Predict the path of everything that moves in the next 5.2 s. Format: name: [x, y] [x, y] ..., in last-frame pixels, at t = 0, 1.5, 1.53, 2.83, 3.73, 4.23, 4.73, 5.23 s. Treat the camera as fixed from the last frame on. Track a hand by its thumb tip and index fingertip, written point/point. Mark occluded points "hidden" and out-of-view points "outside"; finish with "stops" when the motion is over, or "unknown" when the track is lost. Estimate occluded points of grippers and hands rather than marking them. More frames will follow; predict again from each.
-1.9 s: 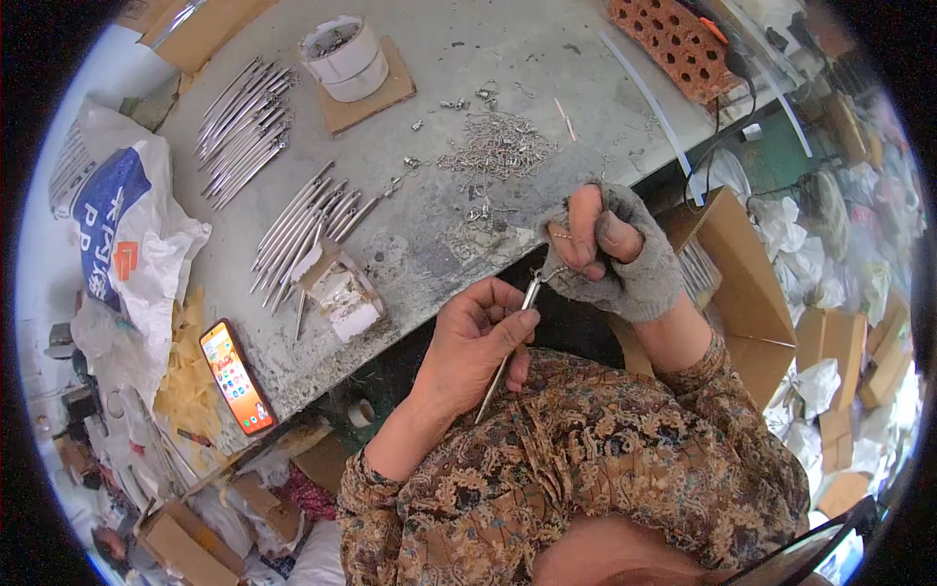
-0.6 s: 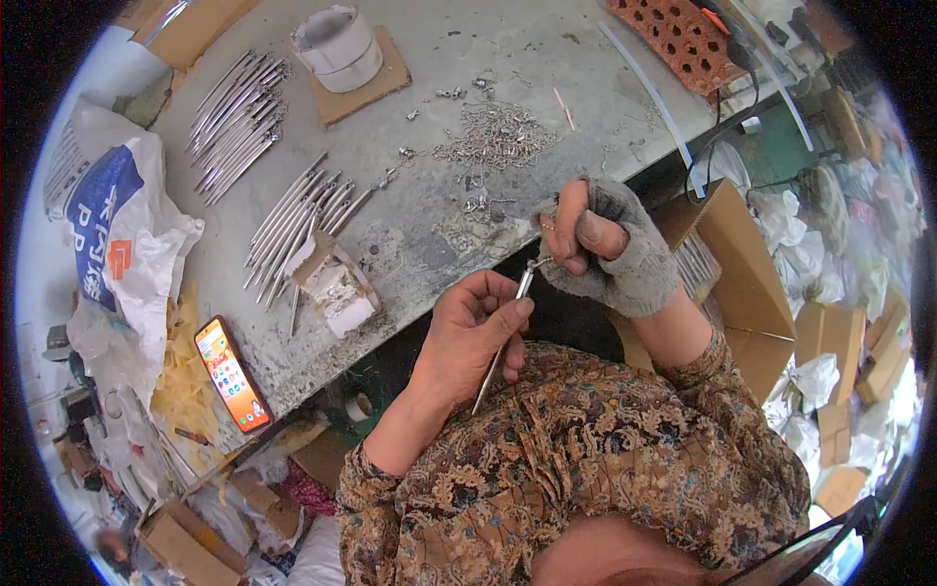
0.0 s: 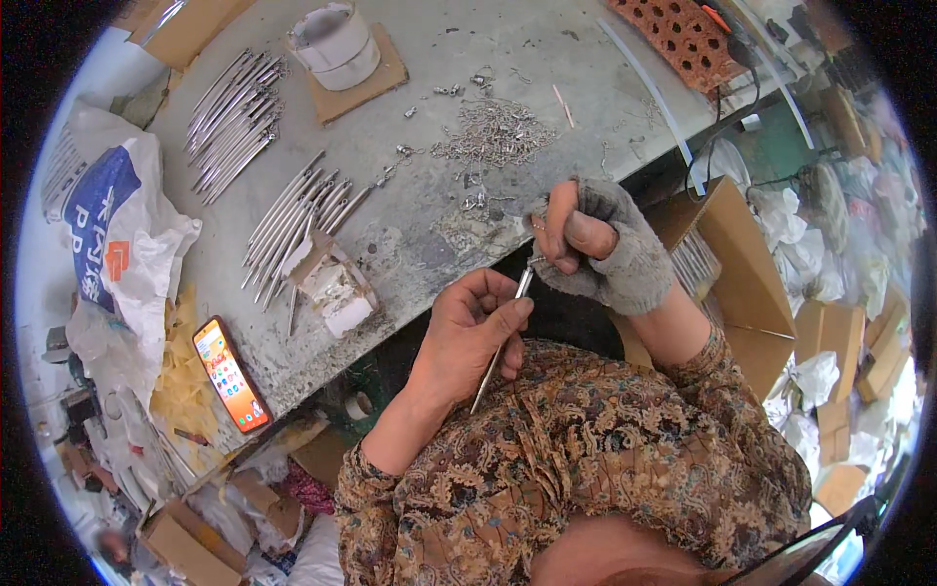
slim silver metal rod: [501, 340] [490, 310] [489, 312] [505, 309] [230, 191] stops
slim silver metal rod: [283, 198] [283, 198] [283, 198] hidden hidden [283, 195] [191, 270] [462, 314]
small metal chain with clasp: [539, 258] [511, 267] [508, 268] hidden hidden hidden hidden hidden
left hand: [529, 301]/[519, 300] [489, 266]/[494, 270] [489, 266]/[495, 271] [503, 292]/[506, 303] [299, 180]/[293, 172] [263, 227]/[259, 217] [139, 266]/[151, 248] [454, 242]/[476, 231]
right hand: [574, 226]/[560, 244] [552, 226]/[534, 226] [539, 239]/[527, 237] [520, 290]/[519, 267] [530, 172]/[533, 157] [510, 128]/[511, 114] [507, 109]/[505, 107] [518, 147]/[502, 124]

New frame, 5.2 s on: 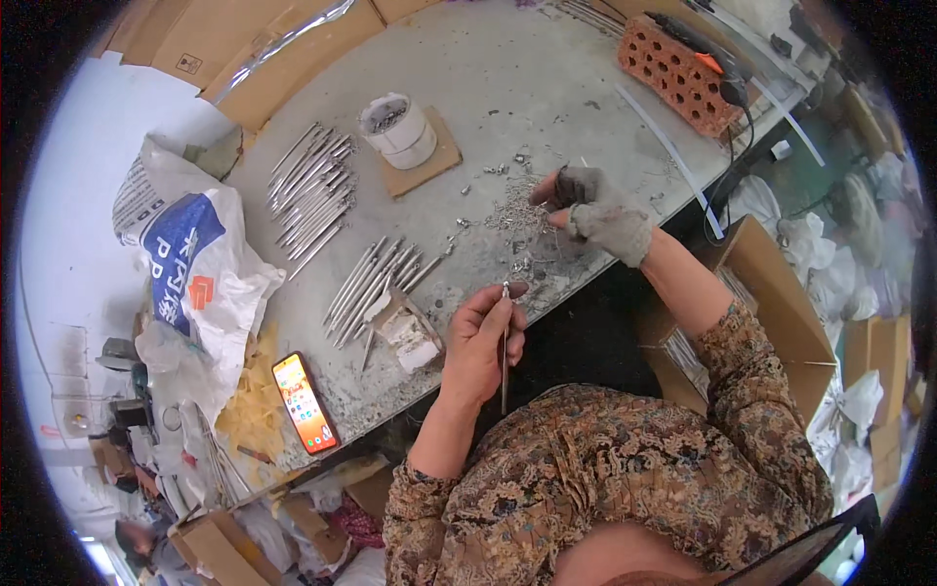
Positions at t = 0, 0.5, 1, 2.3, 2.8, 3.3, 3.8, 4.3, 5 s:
slim silver metal rod: [505, 349] [508, 357] [511, 272] [530, 263] [530, 271] [513, 241] [510, 355] [519, 337] [515, 370]
small metal chain with clasp: hidden [550, 230] [537, 256] [543, 244] [554, 259] [590, 212] [539, 294] [532, 307] [543, 312]
left hand: [504, 299]/[522, 290] [515, 306]/[534, 299] [536, 268]/[536, 254] [541, 262]/[538, 269] [547, 269]/[548, 279] [534, 238]/[535, 249] [517, 311]/[527, 314] [519, 320]/[533, 329] [521, 327]/[537, 328]
right hand: [551, 219]/[538, 200] [561, 232]/[540, 211] [558, 246]/[539, 235] [555, 250]/[547, 245] [563, 260]/[556, 256] [598, 204]/[593, 210] [549, 301]/[551, 296] [542, 307]/[543, 303] [558, 318]/[554, 307]

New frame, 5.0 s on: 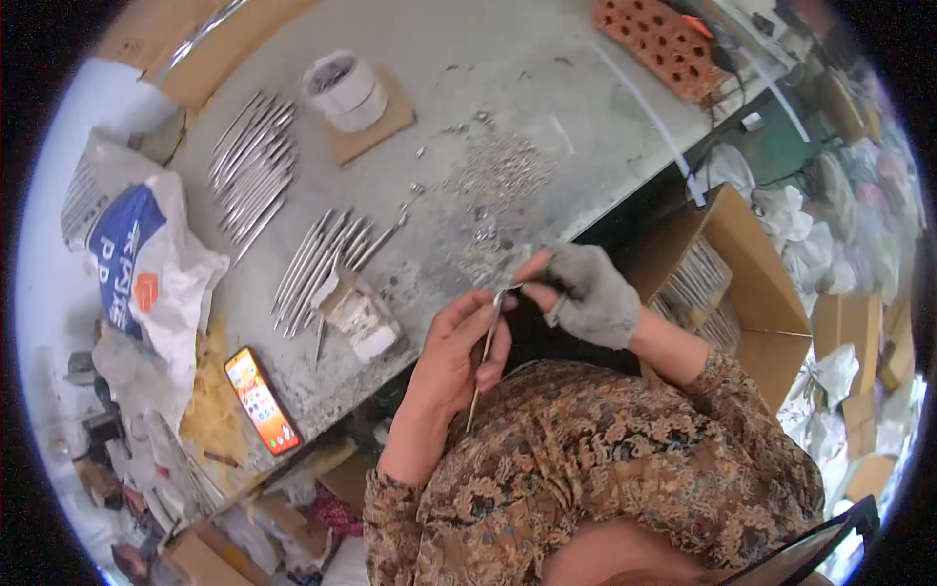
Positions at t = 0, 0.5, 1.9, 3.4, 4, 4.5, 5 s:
slim silver metal rod: [485, 356] [483, 344] [517, 323] [535, 332] hidden hidden hidden
small metal chain with clasp: [512, 287] [503, 309] [522, 296] [547, 321] hidden hidden hidden
left hand: [488, 304]/[506, 304] [486, 292]/[499, 295] [513, 299]/[519, 314] [534, 319]/[537, 326] [628, 484]/[642, 478] [650, 512]/[661, 507] [650, 479]/[655, 474]
right hand: [530, 293]/[524, 281] [525, 328]/[488, 290] [534, 296]/[535, 297] [556, 312]/[557, 311] [719, 450]/[703, 421] [743, 474]/[737, 449] [746, 443]/[749, 412]

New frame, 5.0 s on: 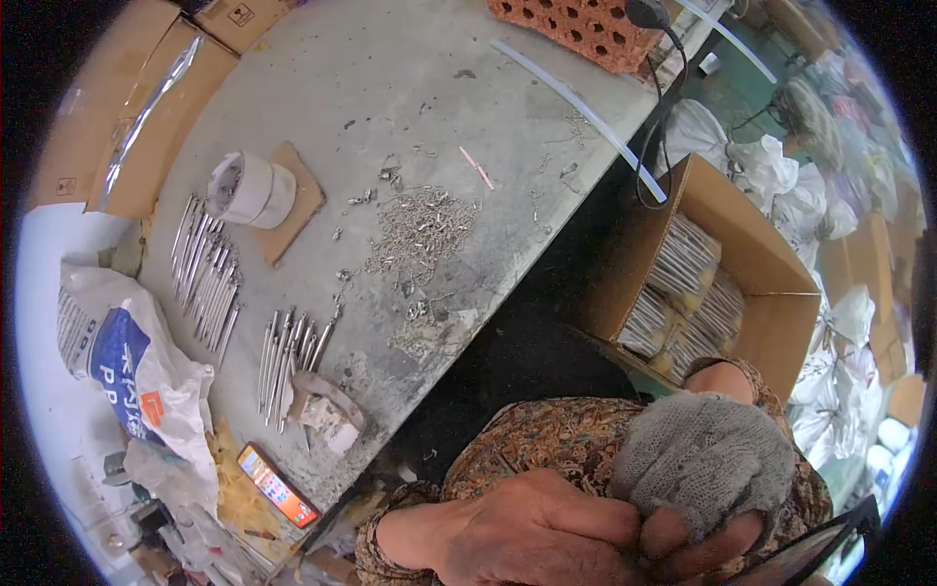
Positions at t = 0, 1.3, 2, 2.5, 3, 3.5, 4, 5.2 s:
small metal chain with clasp: hidden hidden [405, 290] [417, 308] [423, 343] [444, 341] [434, 348] [413, 345]
left hand: outside/[582, 580] [244, 352]/[241, 343] [411, 298]/[399, 268] [402, 326]/[406, 323] [418, 348]/[422, 344] [443, 350]/[441, 346] [425, 343]/[430, 336] [407, 352]/[418, 343]
right hand: [688, 552]/[675, 545] [440, 316]/[428, 297] [417, 287]/[415, 274] [437, 295]/[440, 288] [434, 353]/[411, 329] [450, 340]/[449, 329] [447, 353]/[449, 340] [414, 354]/[406, 342]

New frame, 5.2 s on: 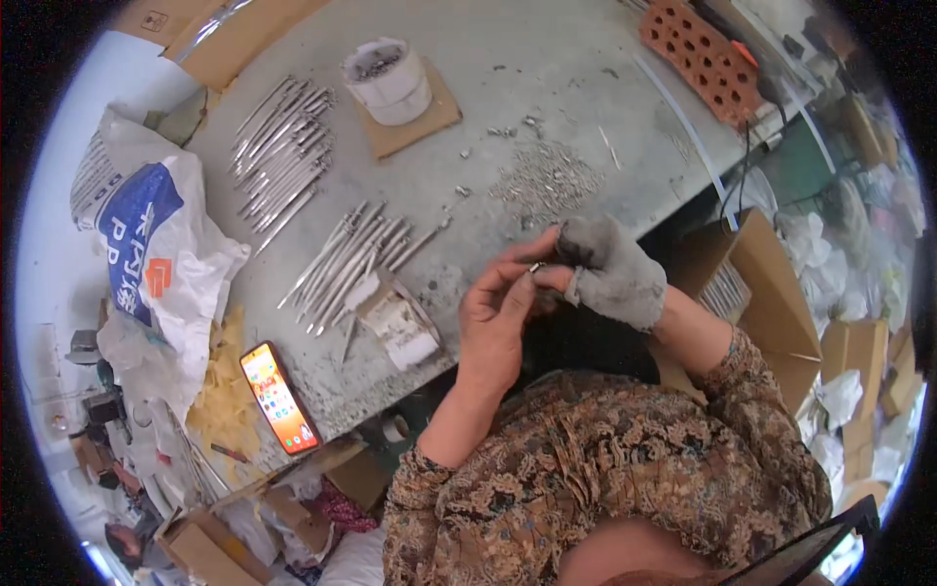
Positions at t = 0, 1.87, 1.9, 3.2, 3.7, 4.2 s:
slim silver metal rod: hidden hidden hidden [303, 239] [328, 243] [480, 323]
small metal chain with clasp: [536, 270] [552, 170] [543, 173] [561, 205] [560, 217] [541, 284]
left hand: [526, 275]/[534, 272] [402, 260]/[395, 251] [365, 253]/[360, 244] [313, 226]/[310, 217] [332, 237]/[325, 229] [475, 313]/[473, 303]
right hand: [542, 276]/[531, 264] [553, 172]/[549, 170] [553, 170]/[549, 169] [572, 204]/[573, 205] [571, 215]/[570, 211] [556, 285]/[551, 275]

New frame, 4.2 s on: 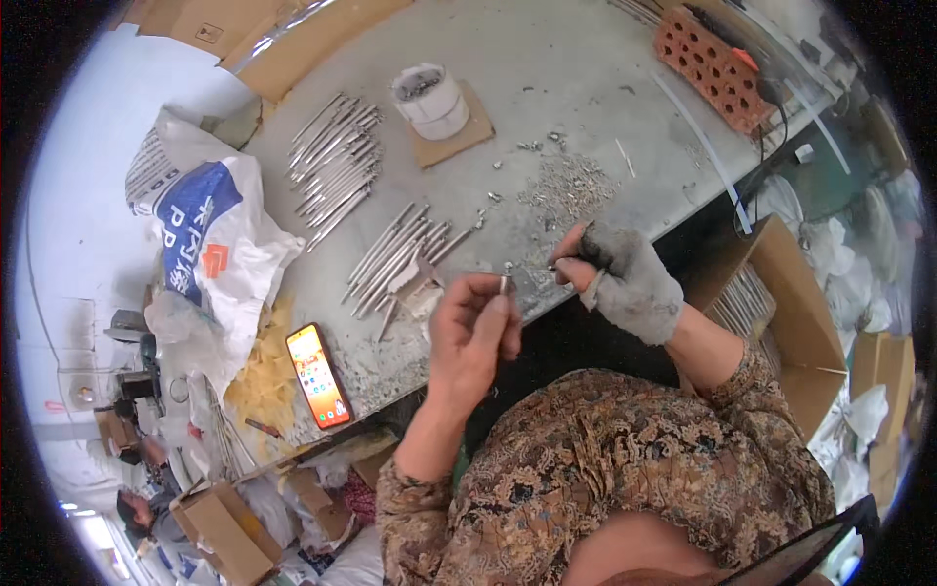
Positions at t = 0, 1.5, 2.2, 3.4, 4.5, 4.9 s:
slim silver metal rod: [502, 300] [545, 317] [550, 319] [541, 339] [559, 317] [563, 315]
small metal chain with clasp: [555, 268] [554, 287] [558, 291] [568, 293] stops
left hand: [497, 290]/[497, 283] [550, 305]/[549, 315] [556, 310]/[554, 319] [538, 299]/[543, 299] [560, 311]/[559, 319] [562, 311]/[562, 316]
right hand: [566, 268]/[564, 262] [560, 289]/[563, 279] [565, 293]/[574, 288] [589, 287]/[584, 287] [573, 307]/[575, 301] [575, 306]/[577, 293]

